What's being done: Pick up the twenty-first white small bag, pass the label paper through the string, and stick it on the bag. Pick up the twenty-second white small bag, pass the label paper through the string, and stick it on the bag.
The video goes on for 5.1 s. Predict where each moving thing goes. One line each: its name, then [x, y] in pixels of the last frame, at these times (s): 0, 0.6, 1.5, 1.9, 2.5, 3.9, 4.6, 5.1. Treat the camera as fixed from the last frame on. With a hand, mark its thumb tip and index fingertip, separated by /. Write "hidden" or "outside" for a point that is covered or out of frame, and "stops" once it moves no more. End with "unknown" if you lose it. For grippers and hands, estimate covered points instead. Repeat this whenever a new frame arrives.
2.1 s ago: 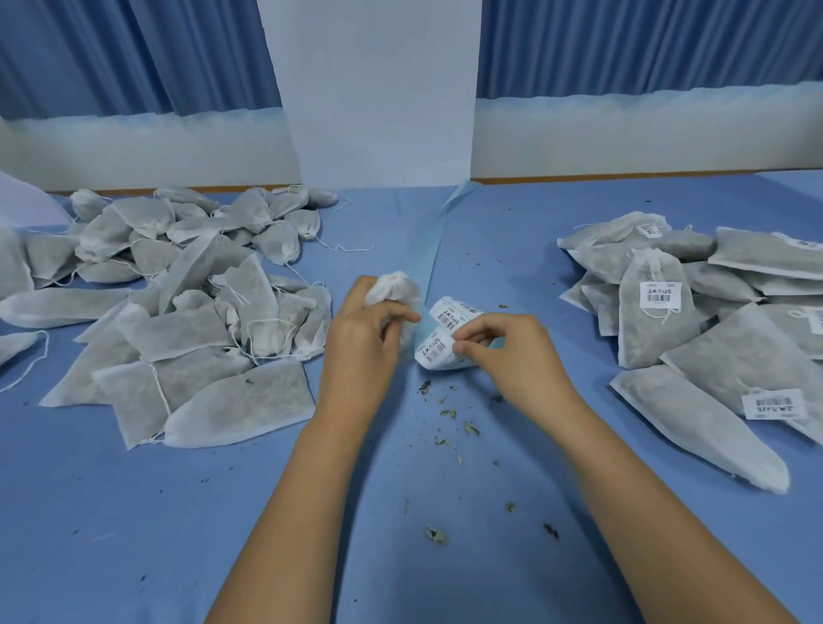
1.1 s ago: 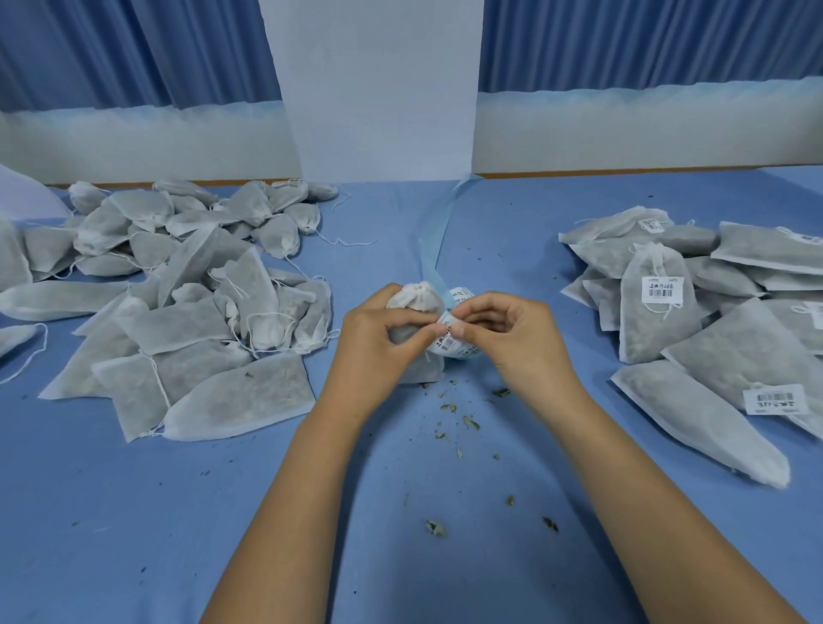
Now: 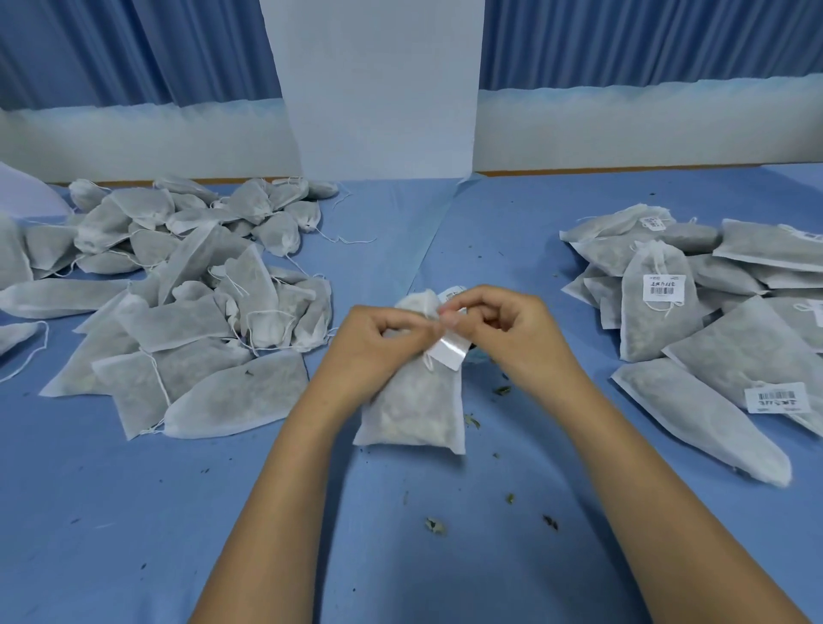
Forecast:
white drawstring bag: [415, 383] [418, 359] [458, 393] [461, 379] [447, 355] [631, 230] stops
white drawstring bag: [239, 398] [239, 398] [239, 398] [239, 398] [239, 398] [239, 398] [191, 372] [370, 347]
white barcode label: [447, 350] [487, 321] [448, 336] [452, 340] [444, 341] hidden hidden hidden
left hand: [442, 326]/[448, 342] [425, 303]/[433, 321] [464, 376]/[479, 326] [454, 331]/[467, 304] [440, 305]/[429, 261] [568, 286]/[602, 288] [245, 316]/[264, 336] [367, 272]/[388, 268]
right hand: [439, 313]/[442, 322] [483, 292]/[496, 298] [440, 344]/[472, 331] [448, 361]/[464, 332] [447, 335]/[462, 330] [560, 305]/[559, 289] [287, 369]/[284, 366] [371, 358]/[386, 364]

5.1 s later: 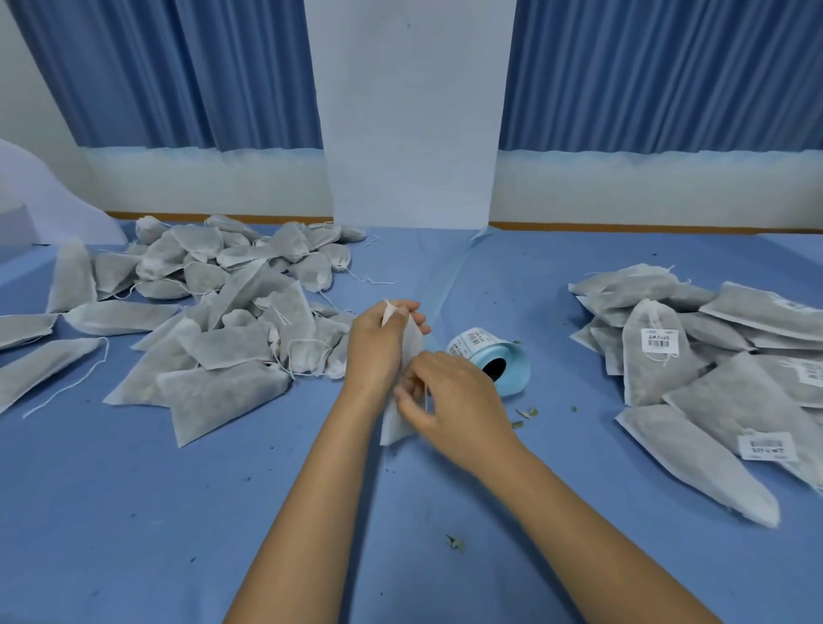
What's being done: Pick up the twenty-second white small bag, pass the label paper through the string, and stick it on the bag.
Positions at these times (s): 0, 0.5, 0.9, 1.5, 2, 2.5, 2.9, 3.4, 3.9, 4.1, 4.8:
white drawstring bag: [403, 376] [403, 408] [397, 411] [401, 414] [408, 427] [410, 414] [411, 419] [416, 418] [414, 426] stops
left hand: [401, 311]/[421, 309] [455, 340]/[447, 379] [446, 354]/[458, 358] [441, 355]/[455, 343] [467, 369]/[469, 369] [443, 345]/[450, 350] [441, 343]/[452, 347] [447, 347]/[455, 356] [457, 353]/[467, 363] [453, 349]/[464, 359] [447, 354]/[462, 360]
right hand: [403, 385]/[416, 391] [451, 352]/[444, 345] [485, 333]/[480, 340] [458, 351]/[451, 357] [483, 346]/[475, 348] [470, 345]/[465, 350] [476, 347]/[468, 355] [448, 351]/[454, 363] [461, 354]/[461, 354] [457, 345]/[468, 345] [457, 357]/[464, 358]

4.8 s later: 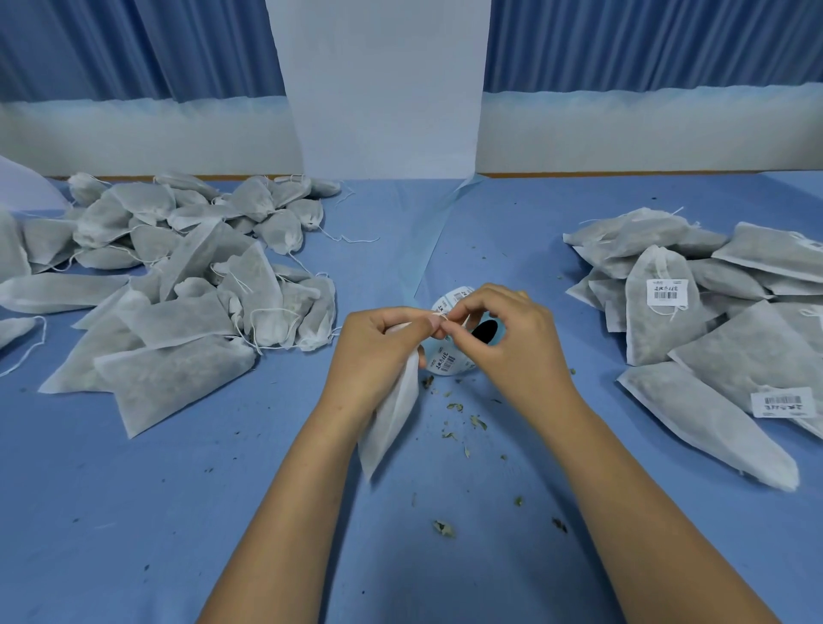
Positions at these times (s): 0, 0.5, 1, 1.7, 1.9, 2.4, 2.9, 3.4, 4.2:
white drawstring bag: [392, 405] [390, 407] [408, 412] [403, 349] [411, 344] [354, 309] [422, 311] [424, 316] [402, 351]
white barcode label: [445, 362] [445, 362] hidden hidden hidden [450, 369] [440, 311] [441, 326] [396, 291]
left hand: [430, 319]/[447, 325] [436, 312]/[448, 332] [434, 350]/[457, 350] [375, 278]/[352, 284] [412, 311]/[391, 295] [331, 295]/[345, 284] [441, 317]/[438, 297] [435, 315]/[450, 312] [387, 279]/[396, 286]
right hand: [441, 321]/[450, 322] [469, 306]/[467, 315] [536, 281]/[522, 282] [409, 351]/[410, 354] [415, 344]/[415, 347] [450, 365]/[445, 351] [451, 314]/[452, 305] [446, 323]/[449, 314] [481, 300]/[490, 316]

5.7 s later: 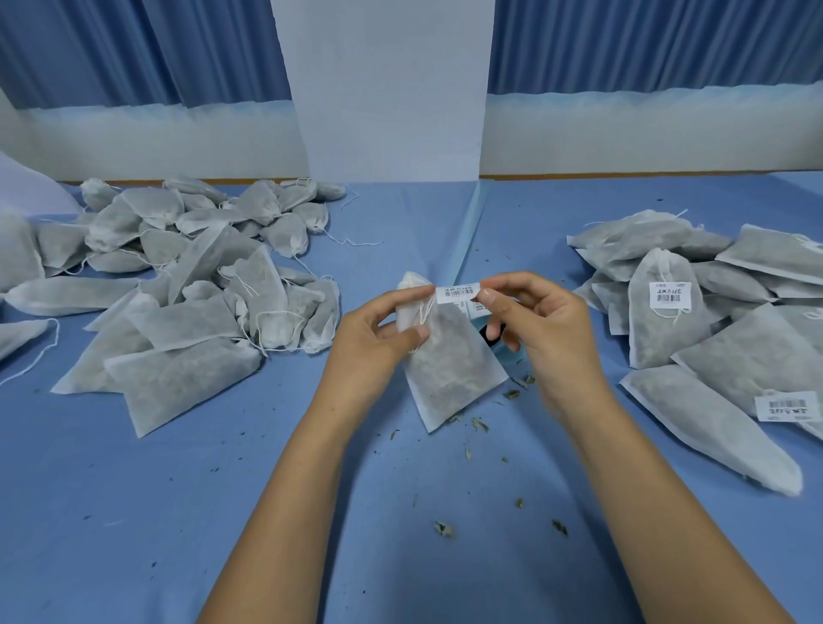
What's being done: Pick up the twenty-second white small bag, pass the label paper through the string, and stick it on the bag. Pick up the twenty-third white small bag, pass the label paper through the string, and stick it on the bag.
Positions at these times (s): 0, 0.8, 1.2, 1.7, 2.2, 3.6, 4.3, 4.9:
white drawstring bag: [445, 356] [441, 358] [431, 362] [431, 356] [459, 350] [684, 219] stops
white drawstring bag: [321, 315] [321, 315] [321, 315] [321, 315] [321, 315] [321, 315] [384, 304] [411, 326]
white barcode label: [458, 293] [430, 321] [433, 315] [423, 329] [457, 325] hidden hidden hidden
left hand: [427, 332]/[436, 288] [404, 307]/[429, 283] [389, 323]/[429, 293] [432, 329]/[429, 279] [451, 310]/[413, 252] [562, 289]/[601, 293] [375, 302]/[360, 285] [407, 306]/[419, 289]
right hand: [478, 292]/[480, 287] [444, 331]/[448, 326] [448, 319]/[453, 314] [444, 336]/[444, 332] [464, 313]/[474, 325] [547, 315]/[541, 303] [389, 346]/[401, 332] [422, 321]/[412, 334]

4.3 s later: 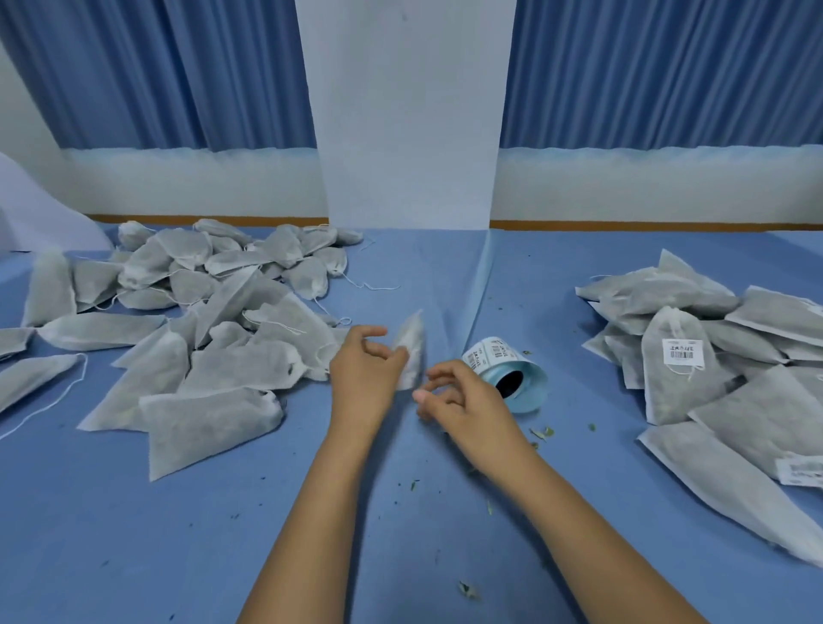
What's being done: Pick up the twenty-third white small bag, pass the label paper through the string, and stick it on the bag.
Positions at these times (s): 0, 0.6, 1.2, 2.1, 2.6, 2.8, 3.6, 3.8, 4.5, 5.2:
white drawstring bag: [405, 351] [433, 376] [385, 354] [399, 418] [392, 444] [384, 443] [403, 449] [401, 452] [407, 432] [412, 451]
left hand: [397, 350]/[383, 332] [431, 357]/[443, 341] [383, 328]/[392, 326] [427, 340]/[442, 331] [451, 368]/[462, 370] [440, 360]/[452, 368] [468, 395]/[469, 395] [473, 385]/[477, 387] [441, 351]/[449, 367] [462, 364]/[472, 389]
right hand: [412, 394]/[423, 381] [444, 371]/[435, 383] [461, 373]/[446, 381] [466, 371]/[456, 373] [447, 383]/[432, 363] [464, 365]/[452, 372] [485, 354]/[476, 360] [494, 344]/[487, 349] [450, 392]/[445, 401] [464, 370]/[466, 380]

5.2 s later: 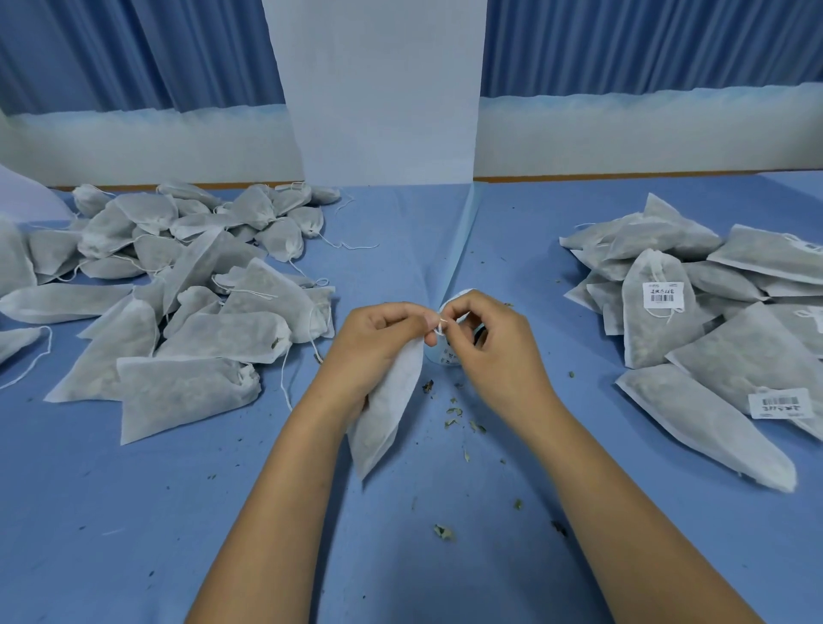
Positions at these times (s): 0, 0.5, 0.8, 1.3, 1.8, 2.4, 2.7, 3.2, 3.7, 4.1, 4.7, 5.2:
white drawstring bag: [386, 404] [387, 403] [388, 404] [373, 402] [371, 402] [396, 351] [412, 350] [416, 342] [371, 321] [397, 312] [415, 314] [417, 339]
white barcode label: hidden hidden hidden hidden hidden hidden hidden hidden [455, 356] [438, 310] [445, 308] [432, 314]
left hand: [435, 315]/[443, 338] [429, 306]/[435, 329] [429, 306]/[438, 329] [431, 309]/[443, 314] [413, 308]/[438, 319] [368, 291]/[362, 285] [385, 280]/[364, 246] [427, 305]/[427, 301] [369, 310]/[385, 301] [398, 305]/[419, 291] [436, 310]/[440, 293] [420, 312]/[438, 311]
right hand: [438, 321]/[439, 331] [431, 315]/[438, 329] [432, 315]/[440, 329] [471, 308]/[466, 317] [497, 292]/[497, 294] [408, 349]/[408, 354] [438, 332]/[435, 335] [431, 326]/[432, 330] [479, 356]/[474, 354] [456, 319]/[456, 318] [449, 314]/[444, 311] [460, 320]/[450, 313]

